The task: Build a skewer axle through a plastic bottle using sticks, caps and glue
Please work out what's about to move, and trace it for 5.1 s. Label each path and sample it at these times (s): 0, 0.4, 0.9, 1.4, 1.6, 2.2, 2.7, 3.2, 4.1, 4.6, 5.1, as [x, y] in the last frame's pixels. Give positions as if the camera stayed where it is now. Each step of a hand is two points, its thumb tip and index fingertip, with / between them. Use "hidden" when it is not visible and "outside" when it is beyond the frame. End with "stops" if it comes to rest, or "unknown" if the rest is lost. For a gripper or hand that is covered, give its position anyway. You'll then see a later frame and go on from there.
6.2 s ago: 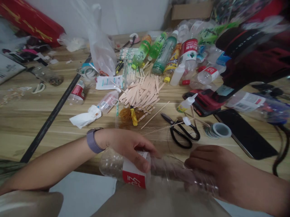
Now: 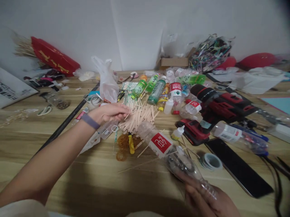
clear plastic bottle with red and white label: [174, 157] [167, 146] [169, 145] [165, 145] [165, 145] [165, 142] [164, 142] [163, 140] [163, 140] [165, 138] [168, 137]
long bamboo skewer: [127, 116] [117, 206] [123, 211] [124, 204] [127, 202] [124, 197] [126, 198] [133, 161] [131, 157] [114, 189] [135, 195]
left hand: [133, 112]/[127, 115] [140, 179]/[144, 191] [148, 180]/[153, 185] [148, 186]/[150, 180] [148, 184]/[150, 179] [149, 175]/[153, 173] [149, 174]/[154, 173] [147, 157]/[144, 163] [152, 159]/[149, 164] [146, 173]/[144, 175] [153, 173]/[155, 176]
right hand: [187, 185]/[174, 175] [181, 169]/[168, 164] [185, 172]/[173, 168] [183, 177]/[171, 173] [185, 175]/[173, 170] [185, 166]/[175, 171] [184, 169]/[173, 166] [182, 167]/[171, 164] [191, 167]/[177, 166] [193, 165]/[176, 166] [191, 165]/[176, 162]

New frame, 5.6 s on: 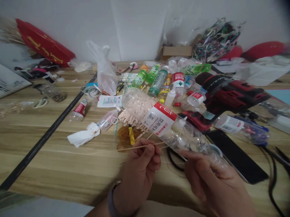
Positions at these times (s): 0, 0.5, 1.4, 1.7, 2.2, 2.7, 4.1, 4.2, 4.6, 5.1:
clear plastic bottle with red and white label: [171, 127] [169, 127] [169, 122] [170, 121] [170, 121] [169, 121] [171, 122] [167, 122] [146, 129] [149, 143]
long bamboo skewer: [143, 146] [140, 147] [144, 148] [144, 148] [144, 148] [143, 148] [159, 149] [157, 150] [157, 148] [146, 160]
left hand: [158, 145]/[152, 146] [163, 148]/[159, 147] [167, 149]/[161, 146] [168, 149]/[161, 147] [166, 147]/[161, 147] [166, 148]/[160, 146] [164, 138]/[163, 137] [162, 142]/[161, 150] [140, 167]/[145, 174] [122, 185]/[123, 200]
right hand: [195, 158]/[179, 153] [203, 157]/[182, 158] [205, 158]/[182, 160] [206, 160]/[183, 160] [206, 159]/[184, 159] [203, 155]/[181, 159] [188, 148]/[176, 147] [184, 148]/[172, 147] [170, 138]/[168, 137] [160, 131]/[166, 133]

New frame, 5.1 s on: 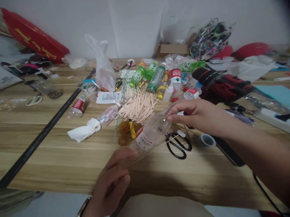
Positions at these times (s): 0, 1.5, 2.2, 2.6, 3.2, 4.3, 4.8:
clear plastic bottle with red and white label: [150, 134] [166, 138] [159, 158] [167, 152] stops
long bamboo skewer: [147, 151] [186, 163] [170, 143] [158, 131] stops
thin wire with white tape strip: [181, 133] hidden hidden hidden hidden [184, 153] [180, 148]
left hand: [128, 169]/[130, 183] [174, 201]/outside [170, 156]/[174, 170] [169, 158]/[176, 159] [180, 166]/[185, 175] [183, 151]/[184, 160] [184, 149]/[182, 157]
right hand: [163, 119]/[167, 122] [144, 89]/[166, 96] [140, 126]/[136, 123] [181, 152]/[173, 142] [197, 156]/[191, 158] [193, 157]/[188, 159] [188, 150]/[186, 149]

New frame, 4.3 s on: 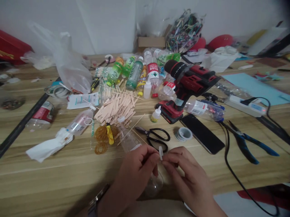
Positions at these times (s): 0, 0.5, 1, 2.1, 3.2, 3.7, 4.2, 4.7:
thin wire with white tape strip: [161, 153] [157, 148] [154, 144] [160, 144] [157, 148] [154, 143] [156, 143] [152, 142]
left hand: [157, 154]/[159, 163] [158, 151]/[158, 159] [150, 144]/[150, 148] [157, 139]/[153, 150] [154, 146]/[156, 152] [151, 143]/[152, 151] [150, 143]/[152, 148] [148, 143]/[148, 148]
right hand: [167, 159]/[161, 162] [162, 152]/[160, 152] [166, 144]/[163, 145] [163, 155]/[155, 155] [158, 147]/[156, 148] [157, 143]/[154, 137] [160, 139]/[160, 144] [164, 140]/[164, 144]

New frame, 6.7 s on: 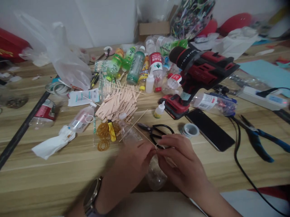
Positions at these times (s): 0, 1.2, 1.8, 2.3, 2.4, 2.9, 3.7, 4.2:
thin wire with white tape strip: [159, 147] [161, 152] [163, 158] [163, 158] [164, 158] [161, 155] [156, 149] [160, 145]
left hand: [150, 150]/[154, 156] [161, 151]/[155, 154] [154, 152]/[156, 158] [148, 156]/[154, 167] [147, 158]/[155, 169] [146, 154]/[154, 164] [155, 143]/[148, 153] [148, 140]/[146, 150]
right hand: [161, 153]/[158, 156] [167, 152]/[163, 149] [178, 150]/[176, 157] [169, 154]/[169, 167] [170, 156]/[167, 167] [169, 159]/[161, 171] [175, 173]/[162, 168] [183, 152]/[180, 160]

